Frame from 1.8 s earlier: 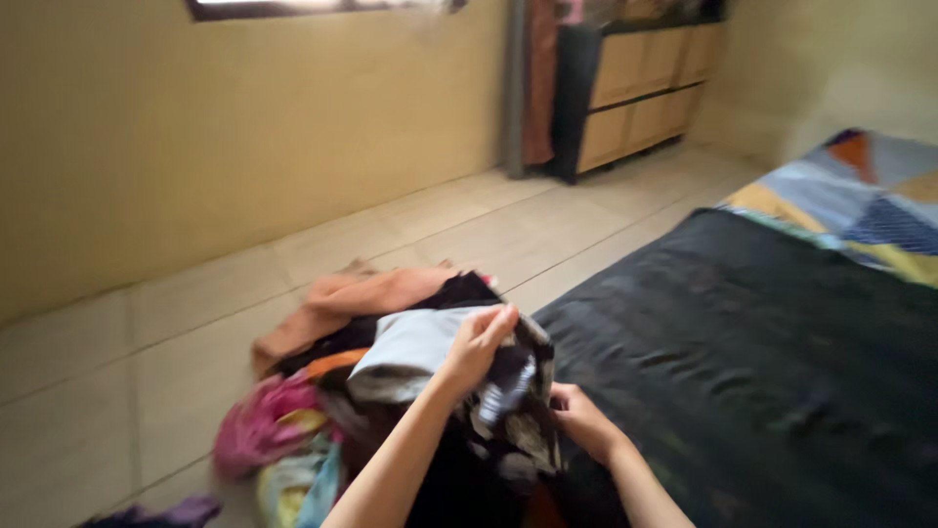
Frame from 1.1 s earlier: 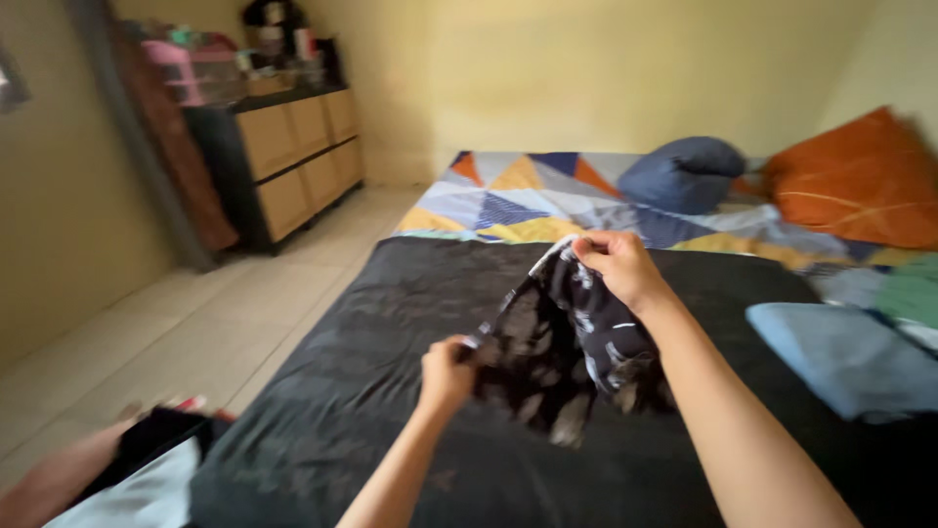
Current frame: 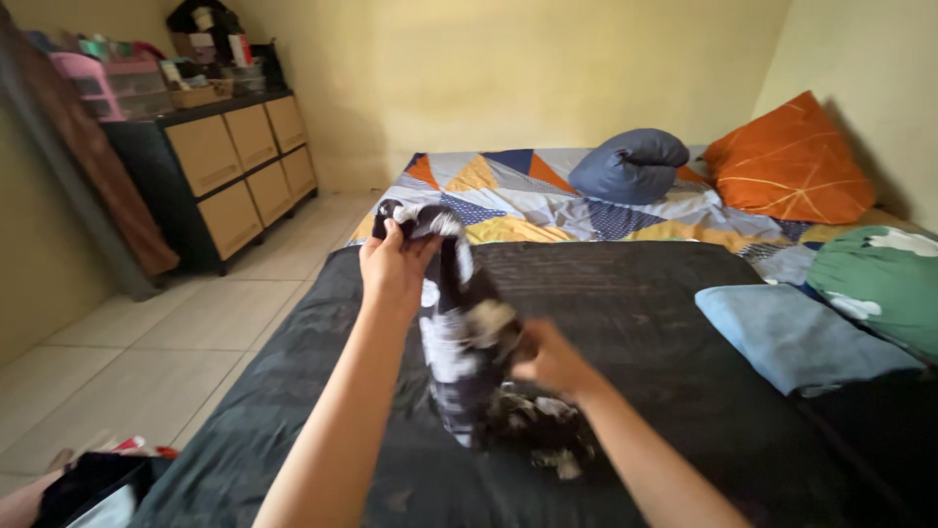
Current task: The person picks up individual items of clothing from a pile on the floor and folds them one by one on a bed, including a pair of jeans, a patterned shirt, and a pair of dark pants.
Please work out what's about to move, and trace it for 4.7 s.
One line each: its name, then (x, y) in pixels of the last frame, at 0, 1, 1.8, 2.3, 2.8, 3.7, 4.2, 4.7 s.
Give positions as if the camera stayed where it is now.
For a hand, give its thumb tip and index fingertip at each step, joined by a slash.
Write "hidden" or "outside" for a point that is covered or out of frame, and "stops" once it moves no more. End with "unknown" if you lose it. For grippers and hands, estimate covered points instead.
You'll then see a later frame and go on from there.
black leaf-patterned garment: (472, 340) (577, 465) (607, 338) (506, 341) (488, 413) (446, 428) (449, 423) (442, 419)
left hand: (391, 219)/(406, 217) (272, 278)/(295, 265) (398, 133)/(413, 130) (345, 283)/(355, 286) (380, 427)/(342, 381) (306, 477)/(282, 428) (424, 512)/(424, 471) (424, 461)/(430, 445)
right hand: (506, 366)/(490, 336) (735, 347)/(712, 323) (739, 255)/(725, 236) (601, 370)/(576, 356) (529, 488)/(517, 462) (609, 457)/(563, 417) (556, 427)/(548, 420) (527, 390)/(541, 393)

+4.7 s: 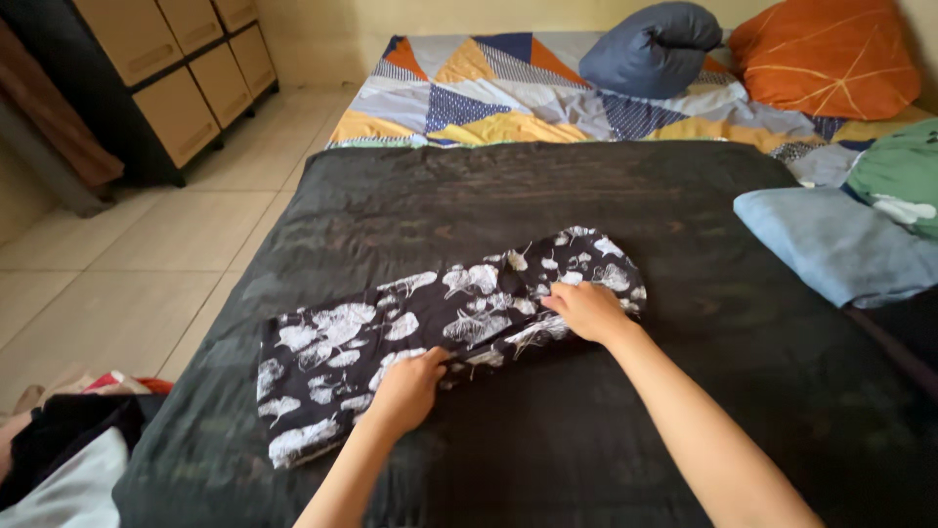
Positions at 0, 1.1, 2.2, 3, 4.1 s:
left hand: (439, 373)/(444, 357) (423, 372)/(408, 357) (289, 413)/(272, 352) (437, 341)/(408, 274) (456, 384)/(467, 336)
right hand: (546, 300)/(559, 303) (407, 353)/(399, 320) (406, 350)/(399, 316) (392, 372)/(394, 334) (509, 326)/(482, 286)

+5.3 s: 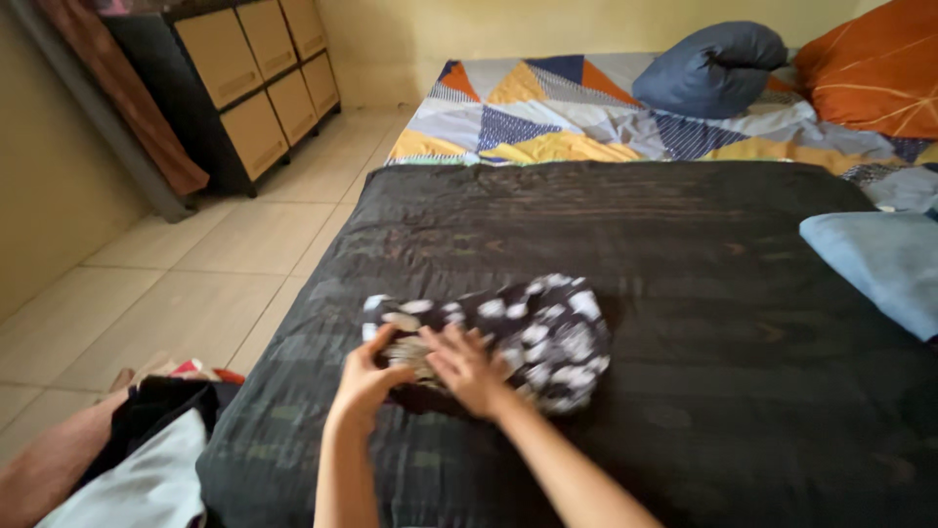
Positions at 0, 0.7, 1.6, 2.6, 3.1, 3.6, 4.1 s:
black leaf-patterned garment: (498, 340) (494, 332) (495, 339) (640, 364) outside outside outside
left hand: (414, 370)/(404, 323) (511, 348)/(477, 322) (492, 408)/(444, 351) (688, 404)/(672, 365) outside outside outside
right hand: (428, 370)/(420, 336) (529, 331)/(528, 288) (577, 381)/(559, 352) (772, 354)/(698, 356) outside outside outside

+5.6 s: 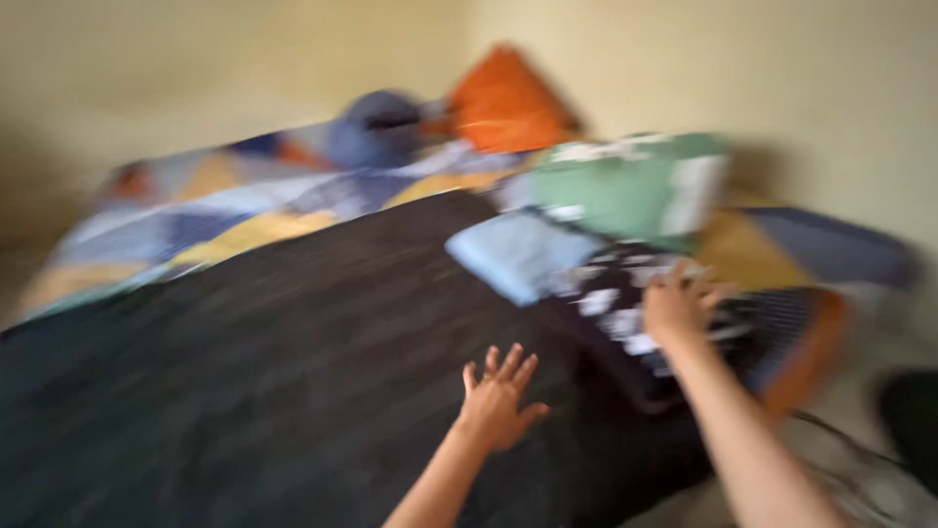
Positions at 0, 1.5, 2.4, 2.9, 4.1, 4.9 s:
left hand: (546, 406)/(533, 356) outside unknown
right hand: (640, 300)/(642, 276) outside outside outside outside outside

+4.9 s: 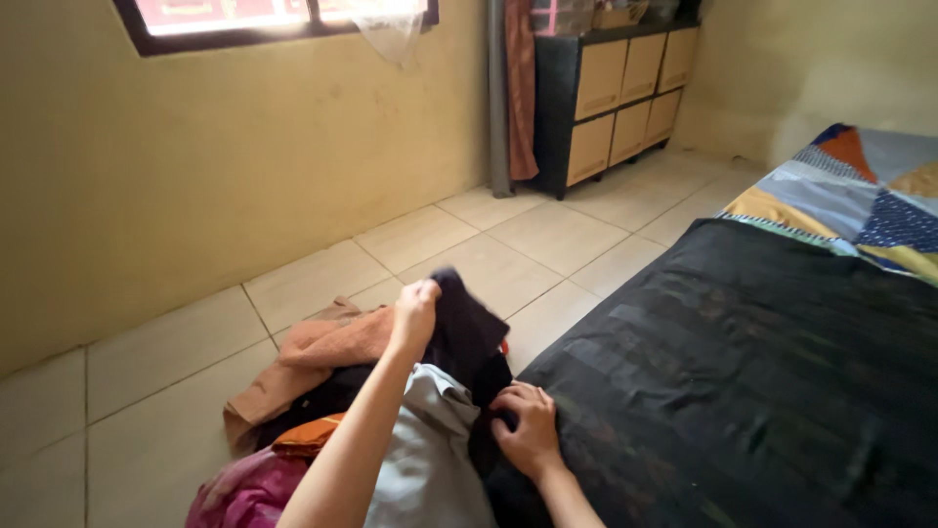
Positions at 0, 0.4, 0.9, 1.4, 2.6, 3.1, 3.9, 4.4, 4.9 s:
dark pants: (466, 334) (568, 292) outside outside outside outside outside outside outside
left hand: (434, 288)/(439, 294) (576, 158)/(590, 158) outside (932, 248)/outside outside/(936, 500) outside outside outside outside
right hand: (495, 422)/(494, 406) (558, 398)/(608, 326) (935, 409)/outside outside outside outside outside outside unknown

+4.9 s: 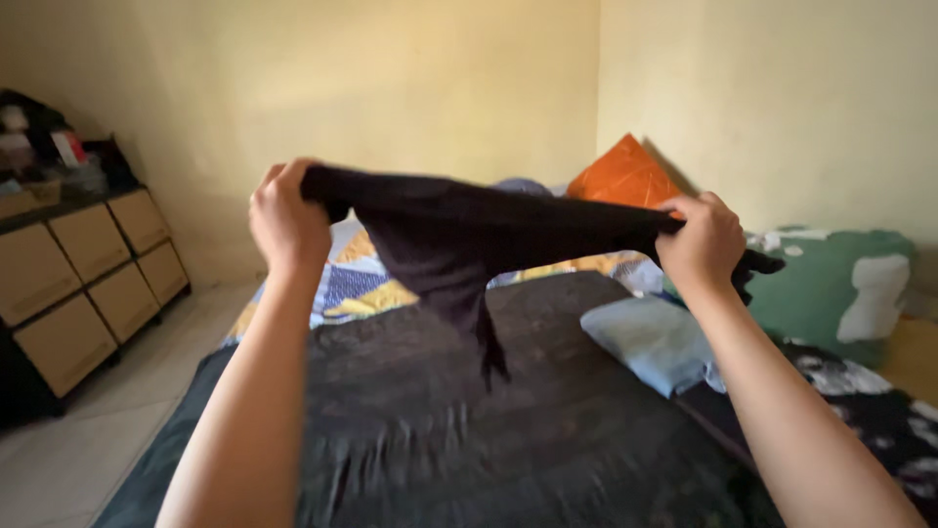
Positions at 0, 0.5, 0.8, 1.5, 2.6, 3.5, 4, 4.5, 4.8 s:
dark pants: (476, 235) (453, 481) (434, 473) (392, 448) (380, 453) (403, 451) (373, 455) (384, 455) (348, 492)
left hand: (305, 207)/(315, 179) outside outside/(265, 527) outside outside (367, 480)/(356, 480) outside outside/(267, 521) outside
right hand: (666, 231)/(661, 219) (658, 517)/(633, 489) (677, 481)/(658, 466) (488, 308)/(477, 303) (476, 372)/(455, 342) (464, 414)/(459, 389) outside/(338, 522) outside outside

